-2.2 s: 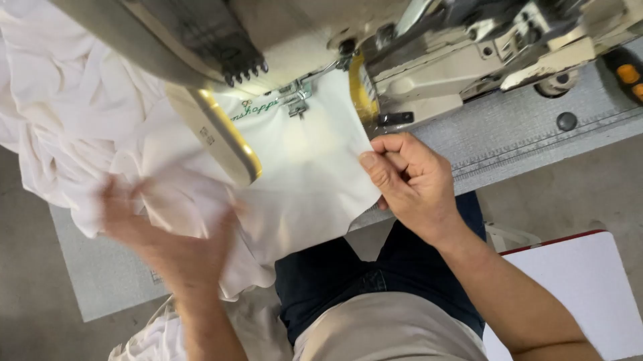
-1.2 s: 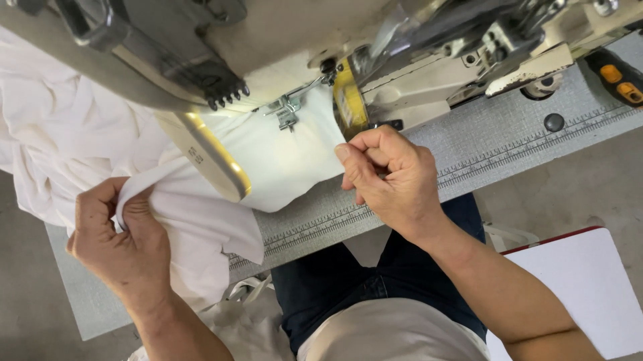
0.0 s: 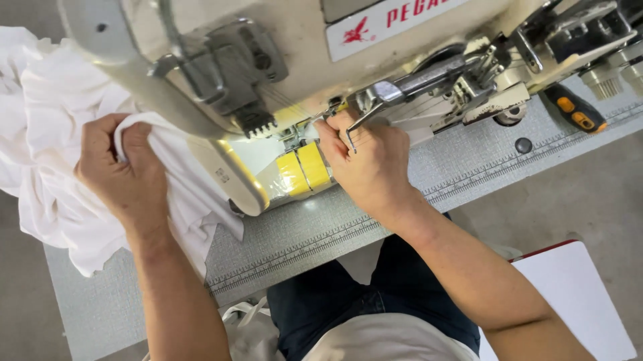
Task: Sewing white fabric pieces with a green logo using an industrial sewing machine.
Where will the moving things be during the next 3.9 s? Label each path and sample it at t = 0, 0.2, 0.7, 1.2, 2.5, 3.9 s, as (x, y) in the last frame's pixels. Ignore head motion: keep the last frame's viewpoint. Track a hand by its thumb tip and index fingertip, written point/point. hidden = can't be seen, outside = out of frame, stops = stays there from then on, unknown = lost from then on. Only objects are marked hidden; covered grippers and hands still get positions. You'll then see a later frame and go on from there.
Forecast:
white fabric piece with green logo: (181, 175) (189, 171) (184, 108) (197, 128) stops
white fabric piece with green logo: hidden hidden hidden hidden outside (219, 344)
left hand: (134, 125)/(132, 121) (136, 105)/(136, 93) (127, 56)/(112, 46) (52, 228)/(21, 217) outside (258, 281)/(249, 265)
right hand: (331, 120)/(342, 147) (322, 122)/(336, 140) (316, 124)/(334, 142) (306, 131)/(321, 149) (296, 250)/(300, 250) (281, 257)/(288, 252)

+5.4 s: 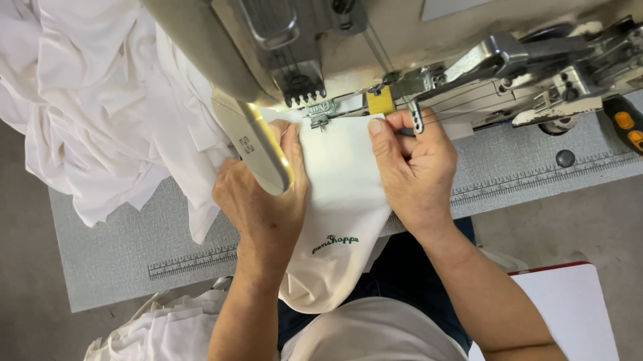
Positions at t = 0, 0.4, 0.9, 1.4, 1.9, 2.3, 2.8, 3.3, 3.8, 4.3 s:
white fabric piece with green logo: (337, 221) (334, 220) (333, 225) (327, 240) (316, 233) (303, 218) (283, 201) (289, 197) (272, 198) (258, 202)
left hand: (288, 130)/(286, 138) (286, 117)/(287, 135) (292, 232)/(283, 242) (264, 340)/(249, 336) (238, 332)/(229, 305) (222, 303)/(213, 285) (193, 252)/(174, 211) (253, 229)/(242, 220) (182, 191)/(183, 193) (270, 168)/(186, 146)
right hand: (379, 123)/(383, 130) (379, 120)/(391, 124) (385, 232)/(405, 229) (424, 237)/(428, 246) (424, 236)/(421, 231) (418, 216)/(416, 214) (409, 191)/(409, 191) (412, 198)/(413, 195) (396, 192)/(398, 188) (375, 180)/(383, 185)

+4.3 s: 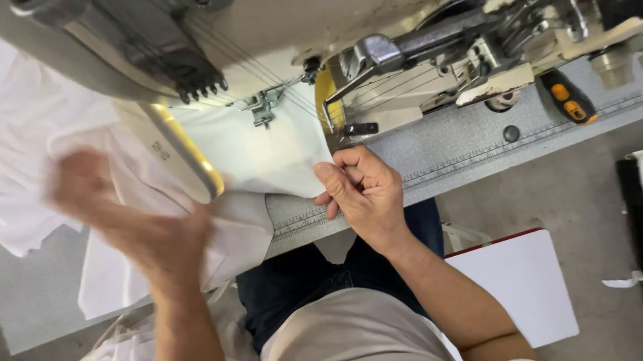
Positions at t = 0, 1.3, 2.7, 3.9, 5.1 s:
white fabric piece with green logo: (216, 206) (159, 185) (238, 38) (238, 38) hidden
white fabric piece with green logo: hidden hidden outside outside (272, 204)
left hand: (207, 169)/(96, 153) (133, 142)/(124, 140) outside outside (221, 125)/(206, 154)
right hand: (319, 171)/(329, 175) (296, 108)/(305, 122) (299, 185)/(292, 178) (258, 309)/(267, 293) (294, 114)/(303, 120)

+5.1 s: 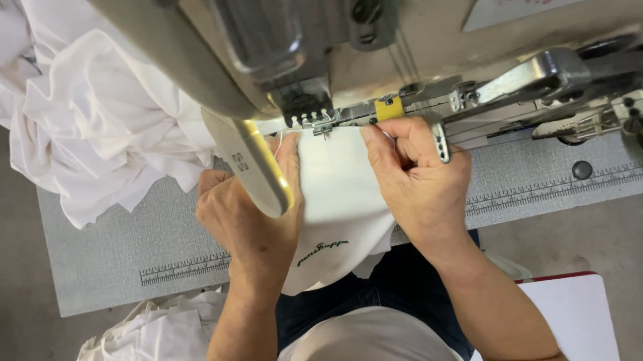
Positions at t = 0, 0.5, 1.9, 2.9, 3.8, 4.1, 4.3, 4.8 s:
white fabric piece with green logo: (334, 221) (337, 225) (326, 247) (303, 206) (285, 203) (290, 197) (273, 202) (251, 219)
left hand: (292, 136)/(274, 163) (294, 131)/(274, 146) (224, 343)/(217, 319) (239, 246)/(135, 196) (136, 206)/(138, 201) (284, 215)/(190, 173) (241, 226)/(240, 227) (169, 200)/(179, 199)
right hand: (367, 134)/(376, 141) (374, 119)/(394, 129) (445, 263)/(440, 251) (417, 219)/(419, 209) (405, 208)/(406, 202) (400, 206)/(402, 205) (400, 210)/(406, 209) (383, 193)/(390, 194)

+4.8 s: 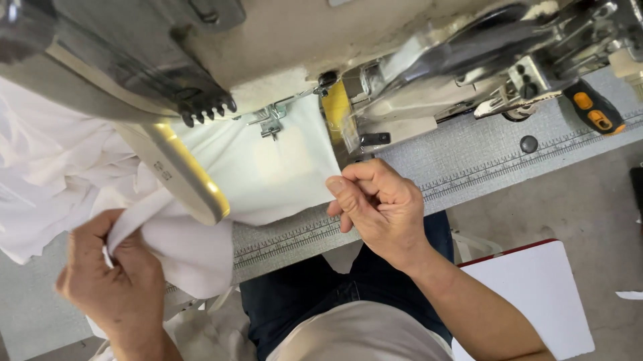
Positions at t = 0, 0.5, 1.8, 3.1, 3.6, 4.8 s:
white fabric piece with green logo: (206, 229) (168, 212) (160, 186) (217, 90) stops
white fabric piece with green logo: hidden hidden hidden outside outside (185, 344)
left hand: (113, 218)/(124, 216) (79, 166)/(89, 162) (139, 207)/(114, 191) outside outside (140, 340)/(140, 337)
right hand: (333, 186)/(341, 186) (320, 164)/(328, 171) (299, 93)/(306, 113) (309, 232)/(309, 221) (270, 269)/(278, 256) (226, 317)/(229, 296)

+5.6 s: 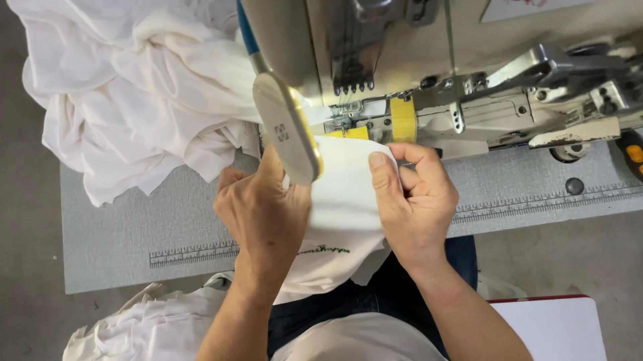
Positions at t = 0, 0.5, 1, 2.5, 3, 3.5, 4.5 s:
white fabric piece with green logo: (337, 221) (348, 209) (348, 210) (334, 243) (325, 226) (314, 207) (311, 191)
left hand: (285, 162)/(281, 196) (314, 128)/(284, 188) (331, 160)/(285, 182) unknown
right hand: (381, 160)/(386, 152) (389, 129)/(396, 133) (383, 171)/(411, 156) (446, 258)/(445, 243) (439, 240)/(438, 231) (429, 222)/(429, 214) (416, 207)/(415, 209)

